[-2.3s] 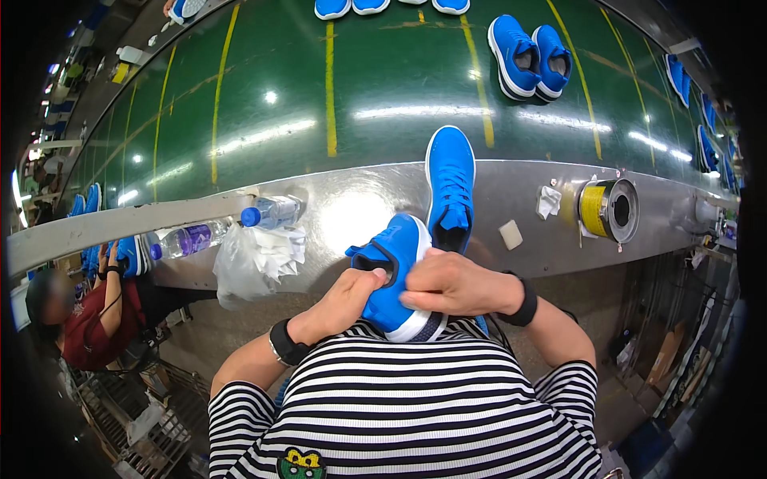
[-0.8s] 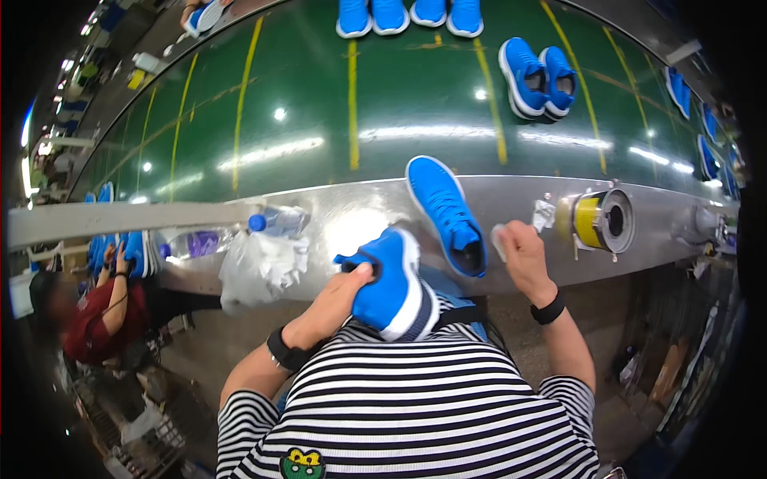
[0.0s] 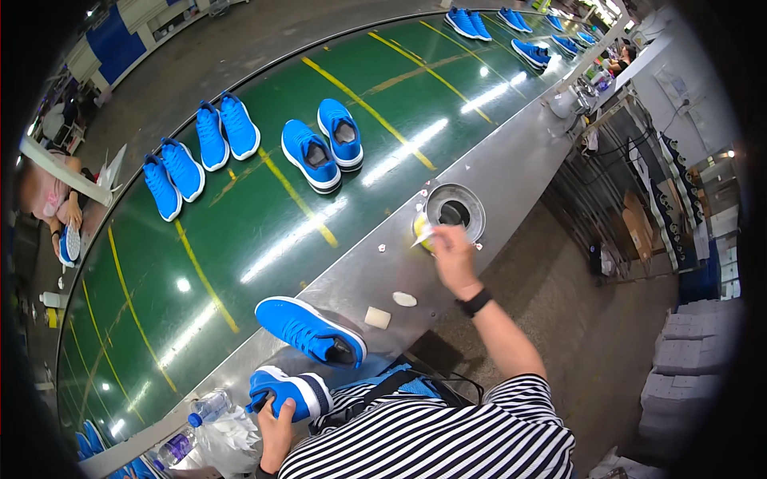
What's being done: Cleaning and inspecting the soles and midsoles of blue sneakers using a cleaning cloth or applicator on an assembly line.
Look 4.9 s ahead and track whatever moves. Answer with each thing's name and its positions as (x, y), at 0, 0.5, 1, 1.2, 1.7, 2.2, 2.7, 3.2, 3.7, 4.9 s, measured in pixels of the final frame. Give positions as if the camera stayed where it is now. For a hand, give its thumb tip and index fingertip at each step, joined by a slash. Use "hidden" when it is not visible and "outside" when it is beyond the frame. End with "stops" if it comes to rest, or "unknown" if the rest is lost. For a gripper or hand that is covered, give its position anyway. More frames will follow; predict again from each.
blue sneaker with white sole: (289, 393) (292, 382) (285, 384) (287, 387) (292, 420) (282, 420) (281, 418) (293, 417) (289, 415) (265, 387)
small white cleaning cloth: (424, 235) (449, 228) (474, 222) (387, 308) (289, 429) (270, 434) (263, 444) (278, 435) (283, 439) (408, 268)
left hand: (290, 400)/(287, 395) (275, 384)/(286, 378) (260, 387)/(271, 375) (263, 387)/(283, 378) (271, 413)/(296, 422) (269, 416)/(291, 428) (261, 410)/(296, 414) (253, 412)/(294, 410) (252, 408)/(298, 409) (235, 387)/(266, 388)
right hand: (435, 239)/(434, 232) (453, 218)/(453, 219) (477, 219)/(470, 209) (404, 310)/(391, 298) (303, 428)/(296, 423) (281, 432)/(277, 428) (278, 441)/(271, 437) (288, 433)/(287, 428) (295, 436)/(292, 432) (411, 274)/(405, 263)

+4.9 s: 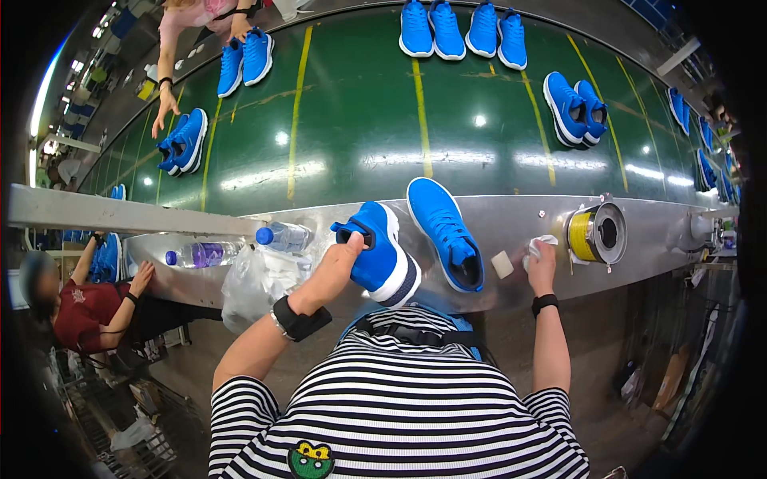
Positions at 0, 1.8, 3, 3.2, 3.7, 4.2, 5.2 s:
blue sneaker with white sole: (380, 251) (398, 246) (425, 226) (397, 222) (364, 257) (373, 273) (379, 289)
blue sneaker with white sole: (446, 234) (444, 233) (441, 217) stops
small oval white eraser: (526, 262) (526, 262) (526, 262) (526, 262) (527, 273) (381, 266) (376, 265)
left hand: (354, 231)/(373, 255) (410, 310)/(406, 296) (405, 247)/(414, 238) (386, 237)/(397, 232) (349, 271)/(357, 269) (362, 286)/(342, 264) (367, 293)/(352, 274)
right hand: (536, 253)/(538, 240) (483, 293)/(483, 270) (438, 299)/(447, 276) (427, 291)/(424, 263) (521, 277)/(533, 274) (383, 269)/(392, 269) (378, 269)/(390, 276)

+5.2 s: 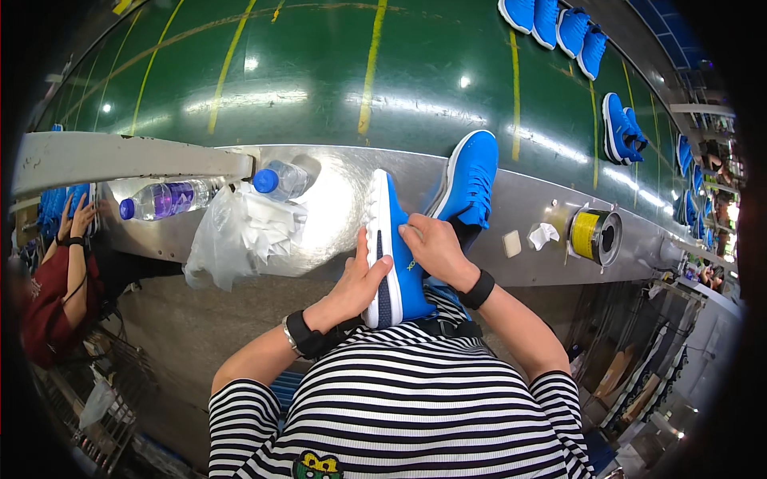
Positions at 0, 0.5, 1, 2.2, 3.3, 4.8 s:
blue sneaker with white sole: (393, 254) (389, 258) (388, 257) (380, 226) (390, 204) (697, 190)
blue sneaker with white sole: (467, 186) (467, 186) (467, 186) (467, 186) (467, 186) (702, 213)
small oval white eraser: (403, 230) hidden hidden (445, 262) (535, 261) (629, 283)
left hand: (384, 259)/(358, 231) (380, 262)/(355, 233) (379, 263)/(354, 234) (359, 256)/(341, 222) (351, 216)/(365, 208) (376, 120)/(364, 116)
right hand: (402, 234)/(412, 242) (399, 243)/(412, 251) (396, 243)/(409, 252) (451, 251)/(451, 265) (541, 263)/(542, 258) (677, 229)/(684, 212)

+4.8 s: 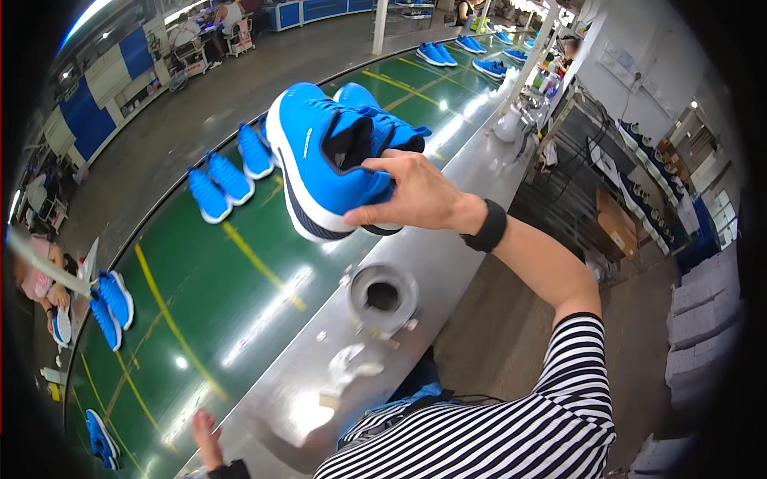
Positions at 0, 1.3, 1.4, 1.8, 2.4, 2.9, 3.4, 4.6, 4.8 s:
blue sneaker with white sole: (318, 156) (448, 103) (447, 104) (453, 92) stops
blue sneaker with white sole: (379, 129) (456, 93) (456, 93) (460, 85) stops
blue sneaker with white sole: (343, 159) (343, 159) (343, 159) (377, 165) (417, 242) (439, 254) (438, 259) (440, 232) (444, 242)
blue sneaker with white sole: (365, 137) (365, 137) (365, 137) (399, 148) (435, 215) (457, 218) (460, 215) (454, 203) (456, 211)
left hand: (199, 415)/(201, 410) (384, 184)/(366, 163) (387, 181)/(367, 163) (422, 186)/(409, 180) (430, 266)/(410, 265) (442, 273)/(437, 268) (437, 284)/(432, 281) (457, 272)/(416, 262) (442, 269)/(410, 274)
right hand: (353, 232)/(360, 181) (467, 118)/(465, 109) (469, 118)/(467, 109) (448, 123)/(442, 114) (458, 228)/(442, 214) (478, 226)/(464, 227) (474, 218)/(462, 220) (481, 227)/(460, 203) (471, 214)/(454, 200)

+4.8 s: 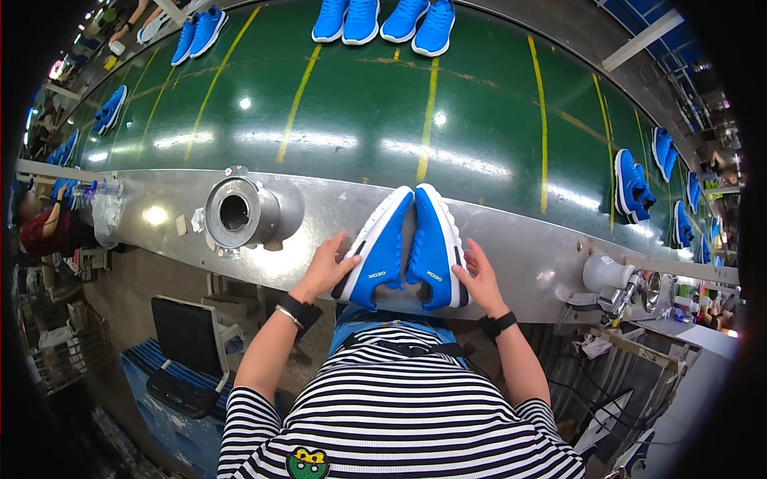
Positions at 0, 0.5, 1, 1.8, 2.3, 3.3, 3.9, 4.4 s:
blue sneaker with white sole: (378, 249) (372, 253) (364, 252) (361, 233) (377, 214) (498, 144) (513, 170) (513, 170)
blue sneaker with white sole: (436, 248) (439, 254) (441, 246) (445, 230) (454, 216) (543, 156) (543, 171) (543, 171)
left hand: (359, 262)/(344, 231) (349, 245)/(357, 246) (341, 233)/(353, 243) (331, 218)/(348, 226) (345, 201)/(372, 200) (471, 161)/(454, 152) (459, 276)/(454, 269) (418, 338)/(415, 331)
right hand: (451, 270)/(466, 241) (461, 257)/(454, 247) (467, 247)/(455, 244) (474, 232)/(460, 231) (485, 215)/(463, 206) (504, 188)/(510, 183) (467, 356)/(459, 353) (484, 475)/(482, 470)

